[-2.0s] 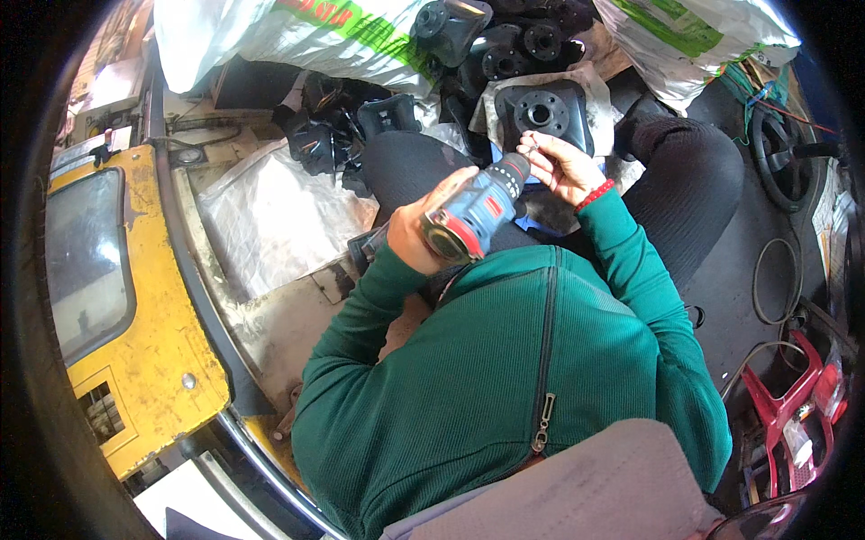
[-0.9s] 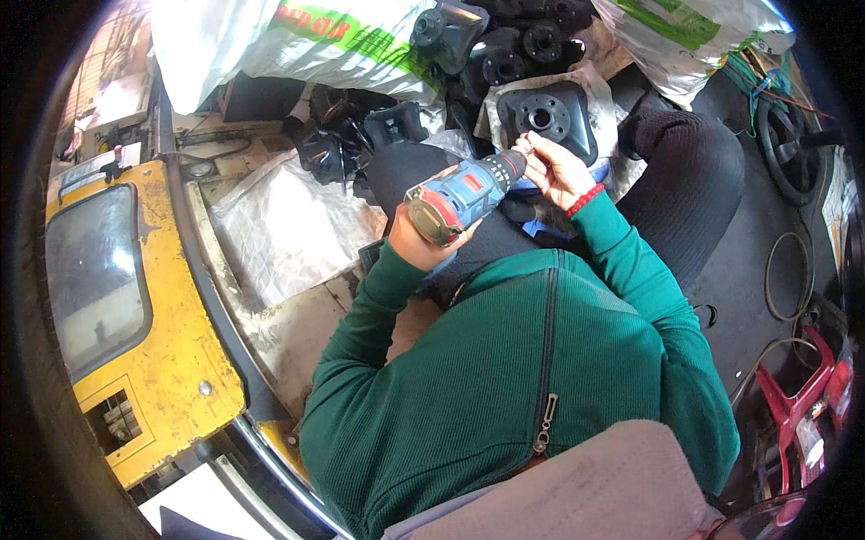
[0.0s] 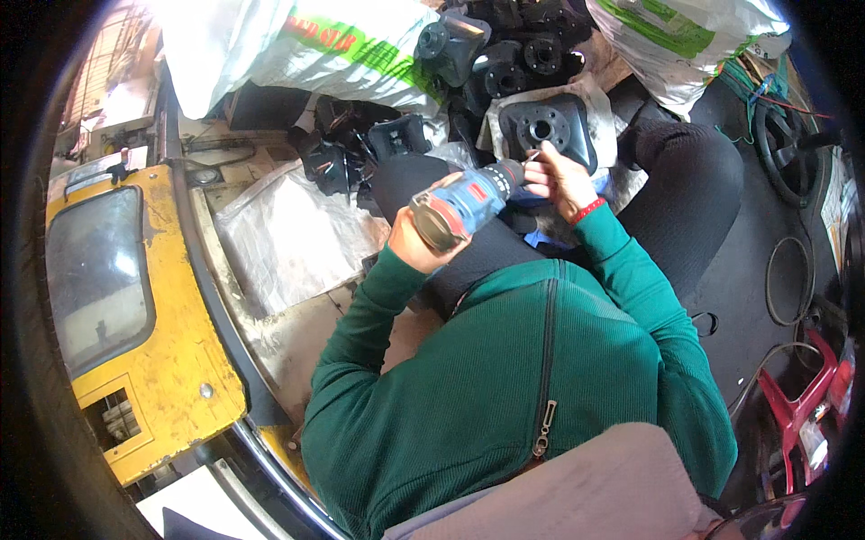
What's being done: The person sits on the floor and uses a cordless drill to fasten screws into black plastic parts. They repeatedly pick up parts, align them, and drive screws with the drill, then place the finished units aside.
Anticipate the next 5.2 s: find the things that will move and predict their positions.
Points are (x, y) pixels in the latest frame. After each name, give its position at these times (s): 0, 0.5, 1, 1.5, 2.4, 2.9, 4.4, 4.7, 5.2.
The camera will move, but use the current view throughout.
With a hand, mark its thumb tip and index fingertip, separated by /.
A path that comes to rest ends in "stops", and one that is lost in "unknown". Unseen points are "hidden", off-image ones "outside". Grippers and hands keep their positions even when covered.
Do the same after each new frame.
blue and red cordless drill: (459, 208) (455, 132) (453, 124) (462, 111) (467, 105) (476, 104) (480, 177) (481, 173) (496, 185)
left hand: (476, 228)/(460, 183) (473, 159)/(461, 138) (468, 155)/(455, 130) (476, 143)/(465, 124) (476, 136)/(467, 115) (482, 131)/(475, 111) (502, 211)/(487, 171) (500, 211)/(484, 165) (504, 216)/(494, 157)
right hand: (545, 144)/(530, 157) (555, 124)/(562, 136) (548, 120)/(556, 134) (543, 118)/(550, 132) (549, 125)/(553, 138) (551, 131)/(564, 148) (565, 128)/(562, 114) (566, 130)/(564, 116) (565, 133)/(564, 121)

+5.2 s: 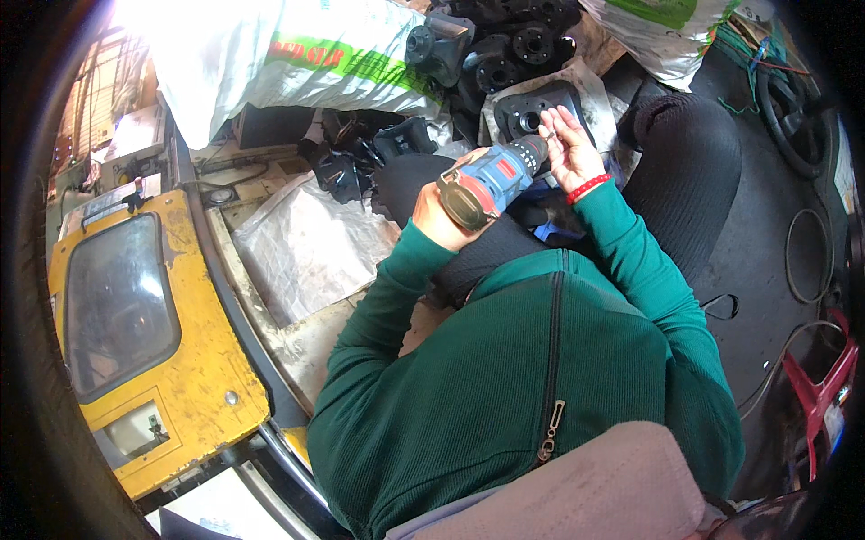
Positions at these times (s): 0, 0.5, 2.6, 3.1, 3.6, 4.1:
blue and red cordless drill: (487, 184) (470, 159) (479, 172) (493, 192) (452, 178) (471, 159)
left hand: (498, 214)/(482, 157) (490, 188)/(474, 154) (503, 203)/(484, 164) (493, 213)/(487, 162) (468, 202)/(451, 180) (483, 176)/(465, 154)
right hand: (557, 123)/(557, 110) (585, 125)/(575, 124) (556, 124)/(555, 112) (540, 130)/(540, 122) (530, 146)/(513, 154) (551, 134)/(560, 137)

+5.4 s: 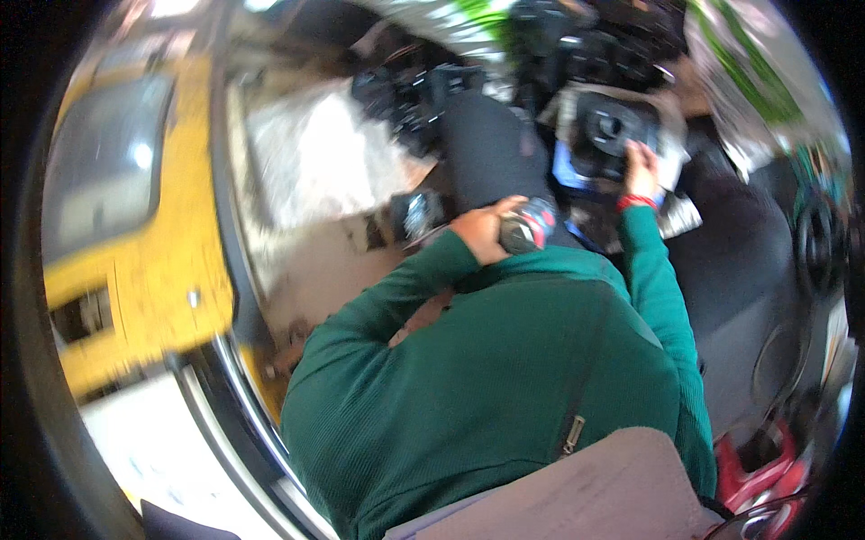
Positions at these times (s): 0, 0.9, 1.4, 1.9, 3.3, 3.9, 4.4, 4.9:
blue and red cordless drill: (520, 227) (521, 233) (521, 233) (521, 233) (521, 233) (521, 233) (523, 230) (533, 131)
handful of silver screws: hidden hidden hidden (427, 213) (598, 166) (596, 173) (631, 168) (636, 168)
left hand: (521, 250)/(522, 201) (445, 226)/(437, 195) (444, 221)/(438, 201) (430, 215)/(430, 208) (583, 154)/(602, 135) (584, 138)/(590, 110) (528, 258)/(531, 198) (561, 168)/(558, 151)
right hand: (627, 144)/(636, 144) (607, 129)/(608, 124) (609, 128)/(609, 124) (561, 111)/(544, 109) (601, 136)/(582, 135) (597, 141)/(583, 129) (640, 138)/(632, 135) (645, 138)/(637, 131)

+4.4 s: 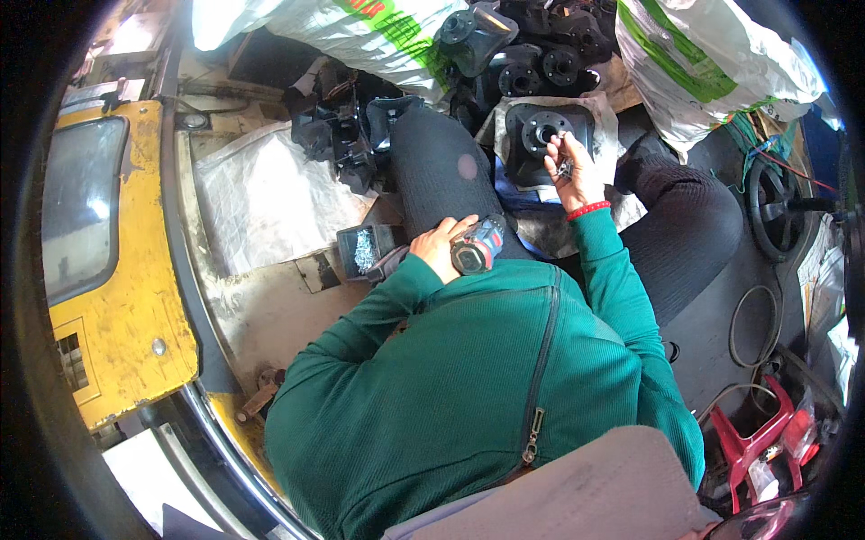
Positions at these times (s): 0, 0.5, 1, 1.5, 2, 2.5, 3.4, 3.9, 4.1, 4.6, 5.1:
blue and red cordless drill: (470, 248) (466, 149) (464, 150) (487, 174) (493, 113) (538, 92) (557, 85) (453, 246) (371, 230) stops
black plastic housing with round flange: (543, 138) (543, 138) (543, 138) (543, 138) (544, 148) (543, 150) (542, 144) (549, 144) (529, 124) (507, 28) hidden
handful of silver screws: (565, 169) (569, 167) (571, 168) (569, 176) hidden hidden hidden hidden hidden (611, 111) hidden
left hand: (477, 274)/(471, 215) (491, 178)/(486, 163) (492, 177)/(487, 155) (490, 194)/(499, 142) (501, 146)/(490, 127) (519, 130)/(519, 108) (521, 139)/(521, 116) (447, 278)/(465, 230) (459, 164)/(457, 138) (483, 26)/(478, 32) unknown
right hand: (570, 138)/(562, 137) (574, 137)/(566, 132) (575, 138)/(566, 132) (568, 144)/(557, 138) (581, 151)/(570, 149) (551, 148)/(550, 158) (550, 145)/(558, 160) (569, 138)/(572, 149) (569, 123)/(571, 132) (605, 85)/(591, 81) (598, 48)/(579, 46)

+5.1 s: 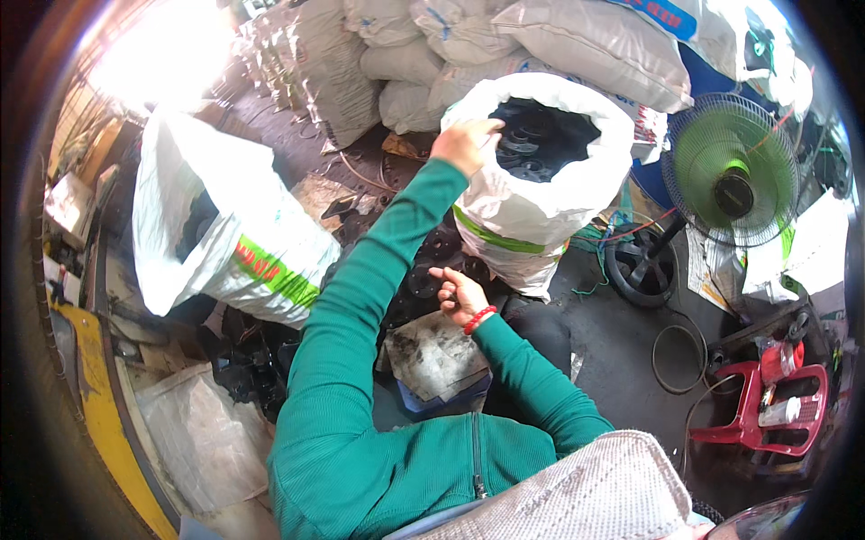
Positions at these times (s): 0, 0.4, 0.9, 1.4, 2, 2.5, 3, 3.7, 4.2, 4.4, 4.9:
round black flange with holes: hidden hidden (434, 251) (437, 269) (472, 260) (486, 287) (510, 299) (471, 326) (434, 356) (439, 357) (432, 365)
black plastic horn-shaped housing: hidden hidden hidden hidden (148, 238) (411, 364) (427, 380) stops
left hand: (494, 140)/(497, 125) (536, 148)/(528, 130) (440, 234)/(422, 235) (184, 225)/(179, 224) (163, 213)/(151, 203) (458, 338)/(465, 320) (453, 380)/(450, 371) (443, 409)/(440, 400) (422, 350)/(416, 340) (427, 354)/(420, 343) (372, 491)/(381, 461)
right hand: (447, 268)/(433, 270) (468, 254)/(458, 252) (467, 250)/(455, 262) (456, 268)/(450, 274) (496, 269)/(493, 281) (504, 295)/(507, 310) (527, 306)/(527, 316) (489, 331)/(490, 340) (451, 356)/(456, 363) (456, 353)/(461, 359) (483, 354)/(469, 347)

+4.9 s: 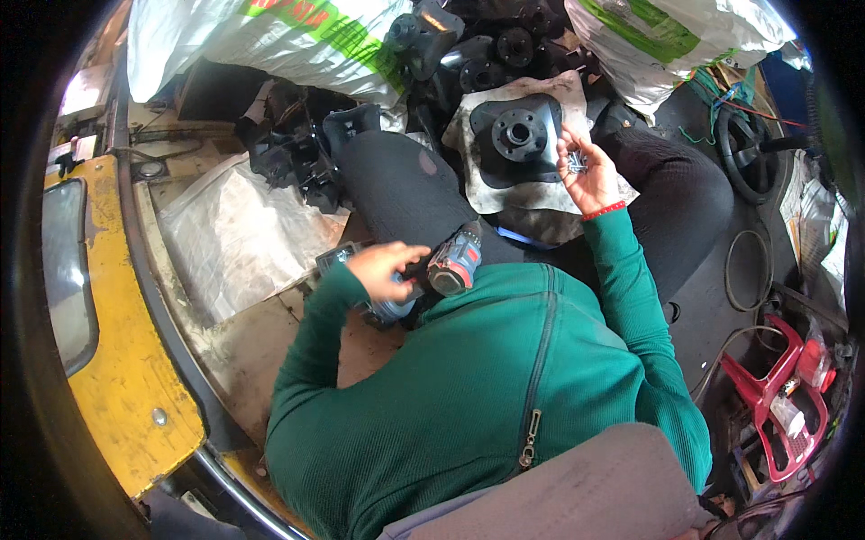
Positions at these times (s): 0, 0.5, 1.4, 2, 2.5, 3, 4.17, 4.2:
blue and red cordless drill: (443, 267) (412, 208) (458, 229) (409, 163) (444, 122) (441, 110) (450, 103) (451, 101)
handful of silver screws: (577, 162) (554, 174) (541, 179) hidden hidden hidden hidden hidden
left hand: (407, 289)/(426, 250) (435, 239)/(435, 216) (463, 246)/(457, 185) (437, 192)/(417, 165) (459, 154)/(447, 131) (454, 145)/(443, 114) (456, 134)/(449, 108) (456, 133)/(449, 107)
right hand: (583, 141)/(566, 128) (565, 146)/(534, 128) (537, 156)/(518, 133) (558, 127)/(553, 132) (530, 130)/(531, 137) (525, 121)/(527, 133) stops

